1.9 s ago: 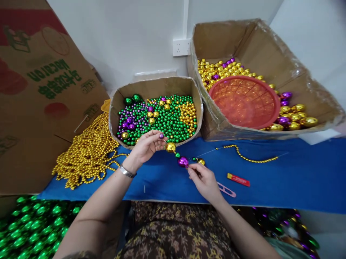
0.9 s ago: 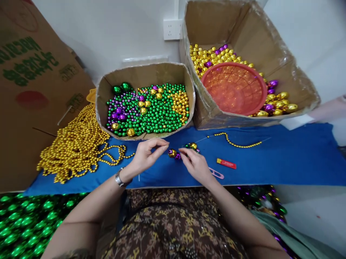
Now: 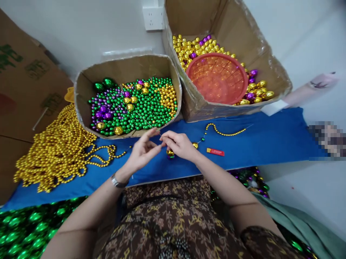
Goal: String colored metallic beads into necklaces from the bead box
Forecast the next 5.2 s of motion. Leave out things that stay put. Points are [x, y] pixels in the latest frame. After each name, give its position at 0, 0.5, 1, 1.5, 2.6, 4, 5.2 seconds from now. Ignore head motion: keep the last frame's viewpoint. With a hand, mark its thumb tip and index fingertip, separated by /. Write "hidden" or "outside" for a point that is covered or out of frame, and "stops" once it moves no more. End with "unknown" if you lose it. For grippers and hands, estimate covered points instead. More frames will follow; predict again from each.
long beading needle: [161, 139] [212, 118] [192, 111] [172, 132] [159, 128] [162, 133] [169, 120]
multicolored bead necklace strand: [194, 146] [194, 139] [182, 131] stops
small purple bead: hidden [170, 139] [159, 148] stops
large green bead: [108, 83] [108, 83] [108, 83] [105, 82] [138, 108] [152, 124] [175, 125]
left hand: [161, 147]/[159, 131] [167, 145]/[171, 142] [126, 118]/[130, 117] [116, 82]/[109, 78] [132, 103]/[135, 105] [155, 131]/[148, 116] [156, 105]/[158, 103]
right hand: [162, 139]/[160, 142] [210, 108]/[202, 114] [192, 134]/[188, 133] [177, 137]/[172, 140] [172, 139]/[167, 139] [171, 139]/[167, 139] [183, 134]/[180, 136]

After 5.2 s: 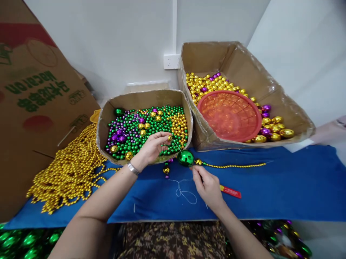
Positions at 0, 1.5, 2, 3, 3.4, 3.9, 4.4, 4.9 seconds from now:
long beading needle: [181, 152] [166, 170] [164, 163] [168, 169] [169, 169] [170, 168] [170, 169] [172, 170]
large green bead: [185, 158] [172, 182] stops
medium purple bead: hidden [120, 133] [142, 139] [156, 157] [158, 158] [160, 159] [160, 160] [165, 163]
left hand: [169, 137]/[170, 135] [128, 140]/[129, 139] [140, 137]/[141, 134] [159, 160]/[156, 152] [160, 163]/[157, 153] [161, 164]/[159, 153] [160, 164]/[159, 154] [161, 163]/[164, 153]
right hand: [194, 170]/[190, 171] [176, 183]/[169, 180] [174, 180]/[168, 176] [175, 179]/[170, 177] [176, 180]/[171, 178] [179, 179]/[173, 175] stops

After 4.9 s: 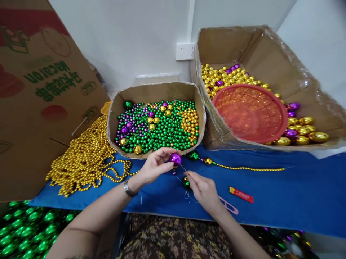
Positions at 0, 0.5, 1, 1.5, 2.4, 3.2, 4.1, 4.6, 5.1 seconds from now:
long beading needle: [182, 167] [184, 159] [184, 154] [181, 155] [177, 154] [175, 156] [179, 160] stops
medium purple bead: [175, 160] [188, 165] [190, 164] [187, 165] [184, 166] [183, 168] stops
small green bead: hidden hidden [175, 129] [172, 141] [179, 158] [178, 160] stops
medium gold bead: [151, 127] [151, 127] [151, 127] [151, 127] [165, 132] [168, 140] [173, 152] [171, 152] [169, 151]
left hand: [172, 159]/[175, 149] [169, 134]/[172, 135] [174, 132]/[176, 130] [171, 139]/[174, 138] [163, 127]/[164, 127] [168, 135]/[164, 135] [175, 154]/[171, 146] [174, 156]/[170, 147] [172, 155]/[168, 147]

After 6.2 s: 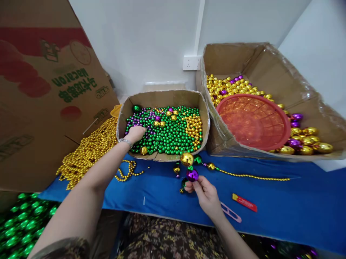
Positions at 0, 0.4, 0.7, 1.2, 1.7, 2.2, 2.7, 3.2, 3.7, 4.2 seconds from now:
long beading needle: [189, 165] [180, 164] [179, 165] [179, 164] [179, 164] [179, 166] [179, 167] [182, 183] [188, 175] [199, 176]
medium purple bead: [192, 175] [185, 174] [184, 175] [185, 175] [186, 175] [186, 176] [186, 177] [186, 189] [187, 187] hidden
small green bead: [190, 168] [181, 166] [180, 167] [181, 167] [181, 167] [181, 168] [181, 170] hidden hidden hidden
medium gold bead: [187, 159] [176, 158] [174, 160] [175, 158] [175, 159] [174, 160] [174, 161] [179, 181] [188, 180] hidden
small purple bead: hidden [163, 139] [167, 146] [167, 147] [166, 148] [167, 150] [167, 152] [177, 175] hidden hidden
left hand: [143, 132]/[145, 133] [162, 136]/[164, 136] [168, 142]/[168, 144] [167, 145]/[169, 143] [166, 146]/[169, 144] [166, 147]/[168, 146] [167, 150]/[168, 148] [178, 176]/[178, 174] [187, 173]/[187, 171] [197, 205]/[199, 185]
right hand: [193, 180]/[190, 182] [189, 180]/[186, 182] [189, 181]/[186, 182] [190, 181]/[187, 182] [190, 181]/[187, 183] [192, 183]/[188, 183] [193, 184]/[189, 183] [193, 195]/[189, 184] [189, 183]/[182, 178] [194, 183]/[188, 176]

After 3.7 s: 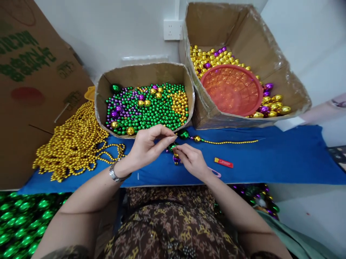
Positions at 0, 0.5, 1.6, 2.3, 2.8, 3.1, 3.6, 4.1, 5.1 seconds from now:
long beading needle: [175, 143] [186, 144] [287, 106] [192, 131] [178, 132] [172, 134] [190, 133] [168, 149] [174, 153]
multicolored bead necklace strand: [191, 137] [191, 138] [183, 142] stops
medium purple bead: [176, 159] hidden hidden [154, 153] stops
medium gold bead: [176, 152] hidden [168, 155] [166, 153] stops
large green bead: [116, 89] [116, 89] [116, 89] [118, 86] [119, 85] [139, 91] [151, 121] [153, 132] [164, 142]
left hand: [174, 138]/[173, 137] [185, 169]/[186, 153] [158, 160]/[163, 151] [123, 93]/[120, 89] [127, 87]/[121, 82] [135, 86]/[138, 85] [144, 114]/[153, 113] [148, 127]/[152, 126] [166, 144]/[161, 134]
right hand: [177, 151]/[171, 149] [181, 150]/[176, 146] [246, 135]/[239, 128] [196, 151]/[191, 144] [185, 146]/[181, 140] [179, 145]/[173, 140] [195, 152]/[190, 145] [184, 166]/[177, 162] [184, 163]/[178, 160]

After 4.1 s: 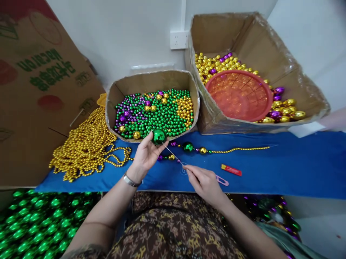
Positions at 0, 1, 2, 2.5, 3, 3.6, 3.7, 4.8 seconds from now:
long beading needle: [173, 154] [178, 158] [183, 144] [187, 141] [190, 138] [185, 144] [188, 152] [183, 145]
large green bead: [158, 137] [168, 146] [191, 153] [194, 150] [197, 148] [193, 152] [191, 158] [186, 163]
small gold bead: hidden hidden hidden hidden [182, 116] [181, 134] [186, 148] hidden
left hand: [153, 131]/[157, 130] [170, 149]/[166, 138] [170, 129]/[170, 130] [185, 114]/[187, 114] [182, 115]/[184, 114] [183, 136]/[182, 132] [187, 148]/[186, 143] [151, 102]/[151, 98]
right hand: [189, 171]/[182, 167] [189, 168]/[182, 165] [198, 164]/[194, 164] [201, 161]/[197, 161] [203, 159]/[199, 159] [199, 163]/[195, 162] [197, 166]/[194, 166] [190, 157]/[184, 157]

